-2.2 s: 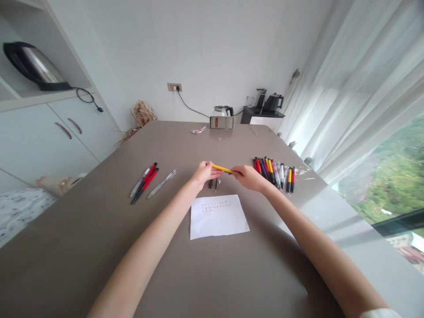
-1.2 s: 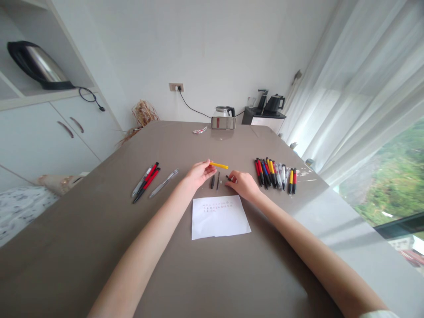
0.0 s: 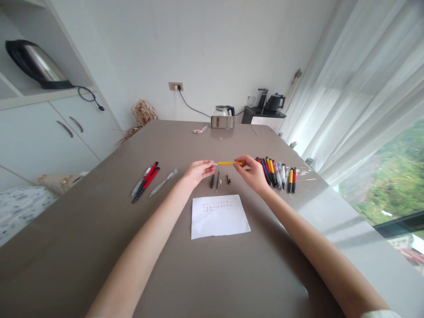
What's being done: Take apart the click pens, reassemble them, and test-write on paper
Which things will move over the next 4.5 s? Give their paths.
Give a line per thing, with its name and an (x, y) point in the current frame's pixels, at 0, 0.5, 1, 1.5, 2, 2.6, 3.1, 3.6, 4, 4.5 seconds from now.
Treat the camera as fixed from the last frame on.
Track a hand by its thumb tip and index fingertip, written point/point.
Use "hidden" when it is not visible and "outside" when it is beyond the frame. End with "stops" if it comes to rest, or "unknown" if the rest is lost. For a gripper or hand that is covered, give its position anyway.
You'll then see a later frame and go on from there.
yellow pen barrel: (228, 163) (232, 173) (234, 175) (235, 177) (228, 167) (198, 166) (199, 167) (199, 168) (207, 150) (214, 152)
small white click plunger: (215, 164) (206, 175) (208, 180) (209, 180) (209, 180) hidden hidden hidden (213, 154) (219, 143)
left hand: (213, 164)/(213, 163) (209, 173)/(208, 174) (214, 178)/(211, 178) (210, 167)/(208, 169) (212, 160)/(210, 163) (203, 157)/(201, 158) (204, 159)/(203, 158) (205, 160)/(203, 159) (210, 154)/(210, 151) (215, 153)/(216, 150)
right hand: (238, 165)/(236, 162) (241, 177)/(234, 177) (242, 180)/(234, 182) (236, 169)/(239, 170) (227, 167)/(230, 172) (210, 179)/(211, 174) (208, 182)/(210, 179) (208, 182)/(208, 179) (217, 157)/(216, 157) (226, 141)/(223, 140)

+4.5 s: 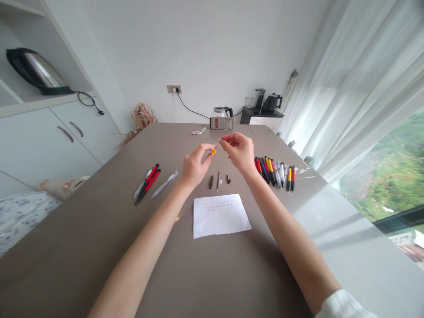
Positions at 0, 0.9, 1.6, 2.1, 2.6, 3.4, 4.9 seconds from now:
yellow pen barrel: (213, 153) (213, 160) (215, 161) (215, 162) (214, 165) stops
small white click cam: (221, 181) (221, 181) (221, 181) (221, 181) (222, 162) (218, 154) hidden
left hand: (214, 154)/(215, 150) (217, 152)/(215, 147) (219, 156)/(216, 151) (219, 157)/(216, 152) (219, 160)/(216, 157) stops
right hand: (225, 142)/(222, 141) (219, 144)/(214, 144) (223, 184)/(221, 179) (224, 184)/(222, 182) (223, 166)/(223, 163) (219, 155)/(220, 154) (220, 175)/(222, 174)

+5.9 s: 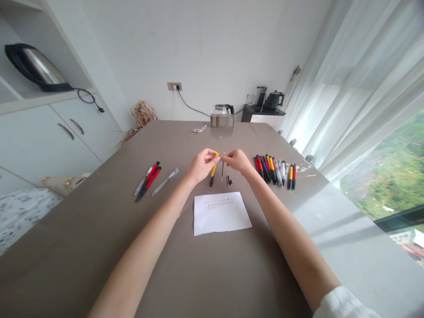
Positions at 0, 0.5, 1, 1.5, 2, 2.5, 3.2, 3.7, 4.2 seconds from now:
thin ink refill: (223, 165) (229, 140) (220, 148) (217, 147) (212, 144) (212, 145) (215, 147) (217, 146) (224, 154)
small metal spring: (227, 182) (227, 182) (227, 182) (227, 182) hidden hidden (224, 182) (224, 160) (230, 143)
right hand: (224, 158)/(228, 164) (235, 137)/(233, 139) (225, 148)/(223, 151) (228, 180)/(225, 174) (228, 188)/(227, 181) (227, 188)/(228, 180) (226, 182)/(227, 180) (226, 159)/(228, 162) (234, 141)/(233, 139)

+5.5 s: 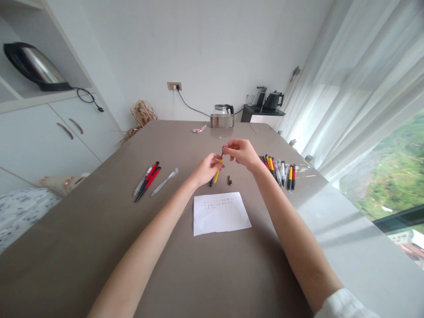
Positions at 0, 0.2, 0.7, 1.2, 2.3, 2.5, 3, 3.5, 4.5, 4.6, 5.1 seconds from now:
black pen grip section: (211, 183) (211, 183) (211, 183) (211, 183) (237, 142) (244, 138) (242, 144) (239, 147) (229, 161) stops
thin ink refill: (222, 155) (222, 155) (219, 151) (217, 148) (223, 155) (227, 160) (229, 162) (229, 161) hidden hidden hidden
small metal spring: (223, 148) (224, 148) (220, 143) (218, 141) (225, 148) (230, 155) (233, 156) hidden hidden hidden hidden
left hand: (223, 164)/(223, 161) (223, 164)/(224, 161) (221, 161)/(221, 159) (219, 160)/(218, 158) (223, 165)/(223, 164) (225, 170)/(226, 169) (226, 172)/(227, 170) (226, 172)/(227, 170) (226, 167)/(226, 168) (226, 166)/(226, 166) (221, 162)/(222, 169)
right hand: (225, 150)/(224, 150) (224, 150)/(224, 152) (228, 180)/(236, 179) (214, 170)/(219, 172) (240, 140)/(238, 140) (249, 136)/(249, 136) (244, 143)/(246, 144) (241, 145)/(242, 146) (229, 153)/(241, 167) (229, 152)/(239, 168) (235, 159)/(232, 156)

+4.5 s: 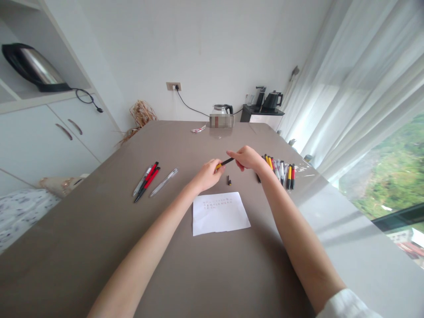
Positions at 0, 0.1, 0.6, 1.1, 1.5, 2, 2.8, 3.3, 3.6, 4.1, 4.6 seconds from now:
black pen grip section: (227, 161) (227, 161) (227, 159) (224, 161) (221, 159) (223, 161) (224, 159) (222, 161) (222, 162) (222, 162) (210, 156)
left hand: (225, 167)/(225, 168) (225, 167)/(225, 166) (220, 162)/(221, 169) (221, 166)/(221, 162) (216, 160)/(217, 167) (220, 163)/(220, 166) (218, 163)/(220, 165) (221, 165)/(219, 162) (219, 162)/(217, 166) (220, 165)/(218, 163) (209, 160)/(208, 161)
right hand: (228, 153)/(240, 167) (228, 152)/(238, 168) (233, 159)/(231, 156) (227, 155)/(233, 166) (226, 162)/(226, 159) (226, 159)/(228, 162) (225, 162)/(225, 158) (225, 156)/(232, 167) (224, 161)/(224, 162) (224, 159)/(228, 167) (223, 164)/(235, 171)

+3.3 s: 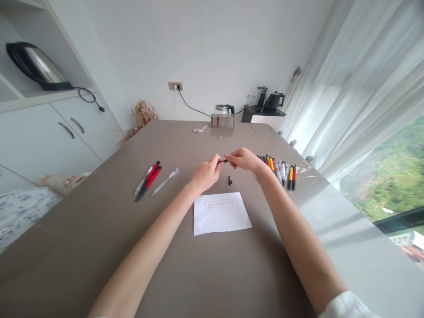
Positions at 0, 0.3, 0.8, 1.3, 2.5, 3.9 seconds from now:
black pen cap with clip: (230, 180) (230, 180) (230, 180) (230, 180) (215, 167) (217, 162)
black pen grip section: (223, 161) (224, 162) (223, 162) (211, 155) (193, 142) (190, 142)
left hand: (223, 165)/(221, 162) (220, 162)/(218, 166) (221, 165)/(219, 163) (210, 160)/(209, 160) (199, 147)/(199, 146) (199, 145)/(200, 145)
right hand: (226, 156)/(233, 167) (226, 161)/(226, 162) (226, 159)/(230, 167) (225, 164)/(236, 171) (217, 172)/(218, 164) (220, 166)/(218, 156)

